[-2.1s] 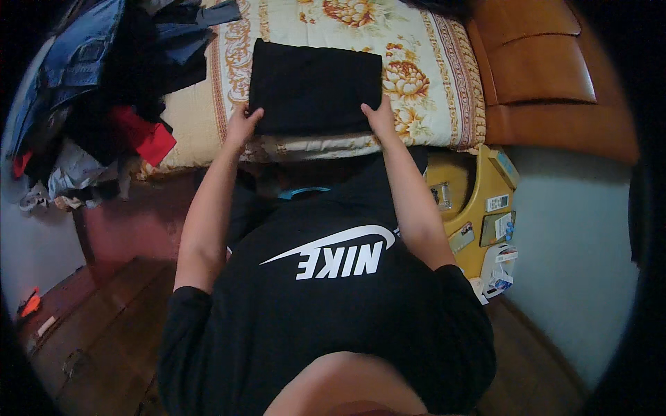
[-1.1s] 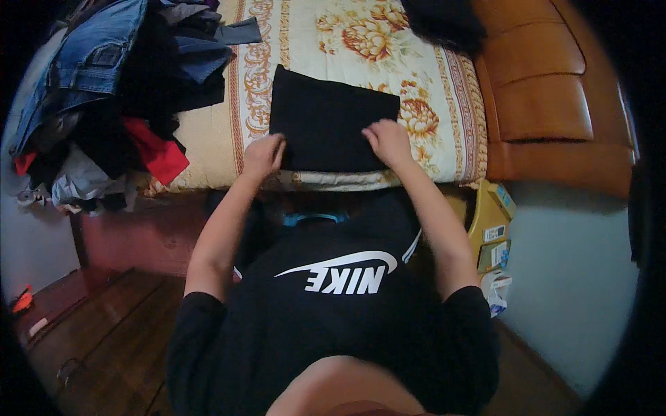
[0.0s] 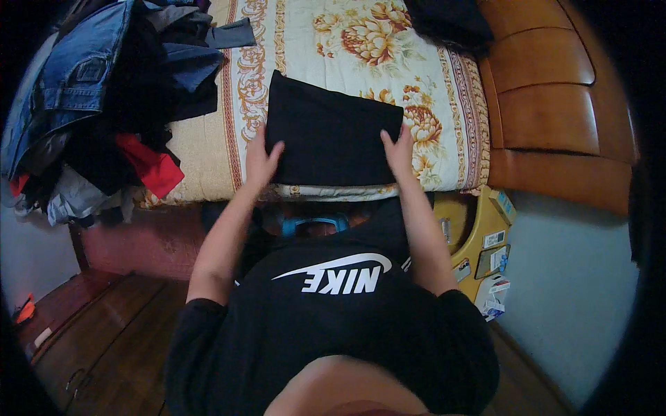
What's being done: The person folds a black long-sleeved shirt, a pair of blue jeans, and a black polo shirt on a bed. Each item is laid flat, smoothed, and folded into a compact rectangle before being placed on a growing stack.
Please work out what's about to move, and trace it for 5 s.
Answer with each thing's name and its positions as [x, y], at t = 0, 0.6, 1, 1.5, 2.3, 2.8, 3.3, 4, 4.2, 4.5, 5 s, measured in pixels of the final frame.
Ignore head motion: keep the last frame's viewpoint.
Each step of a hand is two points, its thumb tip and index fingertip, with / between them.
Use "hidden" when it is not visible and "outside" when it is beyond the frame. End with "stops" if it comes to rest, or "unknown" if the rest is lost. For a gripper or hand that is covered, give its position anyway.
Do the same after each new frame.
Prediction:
black long-sleeved shirt: [333, 137] [333, 75] [331, 122] [329, 124] [329, 124] [332, 124] [313, 133] [358, 124] [436, 46] outside outside
left hand: [282, 144]/[263, 124] [245, 81]/[247, 66] [261, 169]/[264, 158] [305, 127]/[299, 104] [306, 108]/[301, 85] [279, 163]/[269, 143] [233, 139]/[241, 137] [306, 71]/[302, 68] outside outside [307, 96]/[313, 97]
right hand: [382, 133]/[402, 123] [417, 114]/[419, 99] [390, 166]/[383, 158] [340, 134]/[349, 111] [350, 114]/[359, 93] [373, 152]/[397, 145] [359, 158]/[365, 158] [398, 135]/[397, 129] [469, 79]/[467, 75] [488, 6]/[488, 7] [461, 30]/[462, 33]

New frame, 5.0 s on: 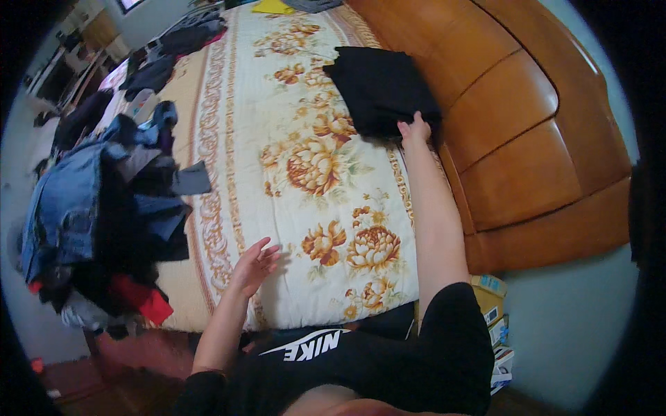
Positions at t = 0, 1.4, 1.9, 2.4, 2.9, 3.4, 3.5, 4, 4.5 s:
blue ripped jeans: [67, 208] [31, 256] [168, 279] [233, 282] [190, 219] [257, 282] [259, 290] [223, 222] [256, 291]
left hand: [256, 246]/[266, 240] [43, 225]/[56, 210] [248, 359]/[262, 322] [242, 343]/[244, 310] [85, 257]/[83, 238] [165, 291]/[164, 279] [179, 295]/[177, 287] [73, 239]/[70, 226] [166, 305]/[157, 304]
right hand: [405, 113]/[408, 115] [217, 230]/[200, 233] [254, 251]/[238, 249] [344, 246]/[328, 234] [426, 140]/[417, 130] [390, 260]/[396, 256] [389, 267]/[391, 263] [449, 207]/[451, 192] [430, 245]/[424, 237]

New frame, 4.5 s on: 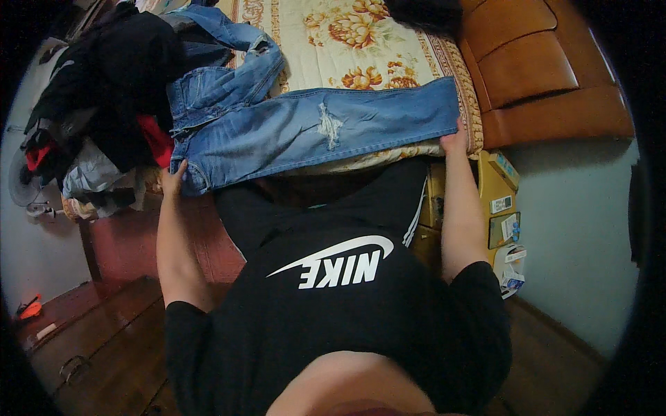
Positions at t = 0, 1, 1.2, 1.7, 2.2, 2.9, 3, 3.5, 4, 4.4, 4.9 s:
blue ripped jeans: [286, 130] [279, 132] [276, 135] [272, 128] [264, 130] [275, 112] [275, 109] [268, 101] [265, 102] [294, 119] [318, 117]
left hand: [181, 166]/[170, 170] [168, 159]/[164, 160] [164, 146]/[164, 140] [205, 137]/[190, 120] [238, 131]/[220, 115] [213, 121]/[202, 110] [196, 105]/[192, 96] [176, 68]/[179, 59] [160, 125]/[162, 119] [183, 161]/[183, 154] [278, 164]/[279, 130]
right hand: [453, 115]/[447, 109] [430, 107]/[438, 91] [402, 100]/[401, 91] [349, 57]/[345, 51] [257, 32]/[270, 29] [391, 75]/[397, 69] [380, 62]/[387, 49] [372, 16]/[379, 15] [407, 66]/[402, 58] [389, 144]/[386, 136] [396, 104]/[398, 89]

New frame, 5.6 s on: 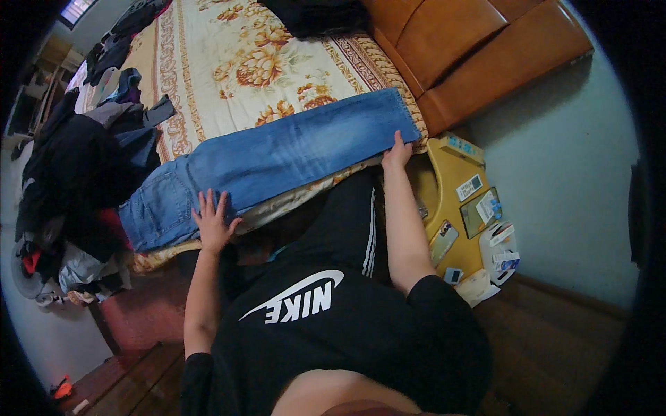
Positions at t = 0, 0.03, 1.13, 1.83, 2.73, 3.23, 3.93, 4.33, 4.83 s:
blue ripped jeans: [265, 161] [266, 161] [269, 159] [270, 149] [245, 160] [239, 164] [238, 171] [233, 170] [232, 167]
left hand: [232, 220]/[224, 193] [234, 218]/[229, 191] [234, 216]/[234, 200] [237, 204]/[235, 200] [211, 224]/[210, 217] [175, 229]/[158, 235] [152, 223]/[154, 224] [150, 224]/[153, 225] [146, 214]/[143, 215]
right hand: [397, 131]/[399, 132] [398, 131]/[401, 131] [404, 122]/[409, 126] [414, 92]/[413, 91] [280, 188]/[277, 185] [273, 189]/[269, 186] [213, 143]/[230, 140] [206, 125]/[208, 129] [203, 135]/[208, 136]

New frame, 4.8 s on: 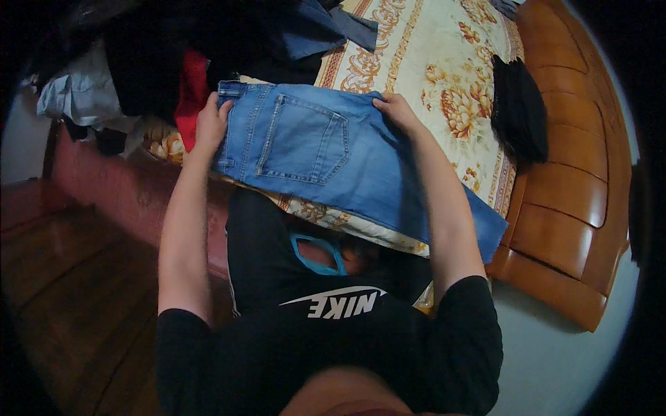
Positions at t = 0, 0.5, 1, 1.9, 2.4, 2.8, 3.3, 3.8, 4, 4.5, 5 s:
left hand: [228, 100]/[219, 96] [222, 93]/[216, 97] [213, 140]/[203, 142] [265, 97]/[260, 71] [267, 104]/[259, 79] [265, 104]/[258, 80] [267, 103]/[261, 80] [326, 119]/[323, 92] [325, 124]/[322, 98] [334, 134]/[333, 106] [384, 189]/[391, 163]
right hand: [370, 100]/[368, 104] [373, 107]/[380, 106] [352, 211]/[357, 197] [369, 140]/[370, 137] [364, 89]/[370, 96] [364, 80]/[370, 91] [361, 136]/[378, 115] [392, 156]/[410, 141] [401, 164]/[420, 151] [433, 200]/[446, 189] [482, 229]/[491, 229]

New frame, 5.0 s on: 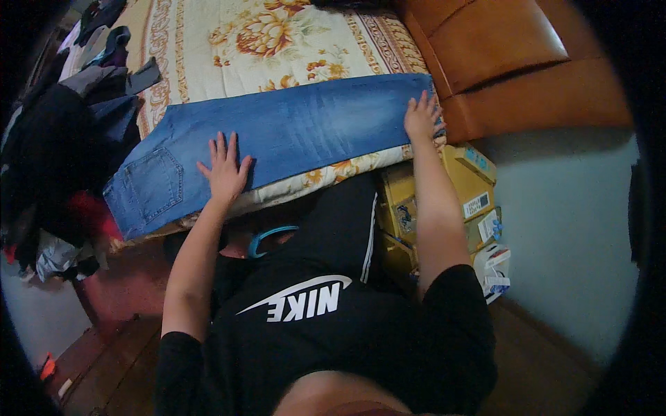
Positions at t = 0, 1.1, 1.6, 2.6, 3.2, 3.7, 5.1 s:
blue ripped jeans: [276, 135] [273, 140] [273, 145] [265, 134] [276, 137] [279, 132] [243, 143]
left hand: [248, 156]/[234, 133] [246, 149]/[226, 127] [348, 127]/[334, 101] [153, 179]/[137, 171] [201, 116]/[186, 98] [195, 118]/[172, 107] [217, 136]/[211, 141]
right hand: [412, 101]/[427, 93] [442, 92]/[452, 92] [438, 87]/[447, 94] [449, 91]/[457, 98] [458, 97]/[455, 98] [469, 94]/[465, 93] [327, 106]/[338, 106]

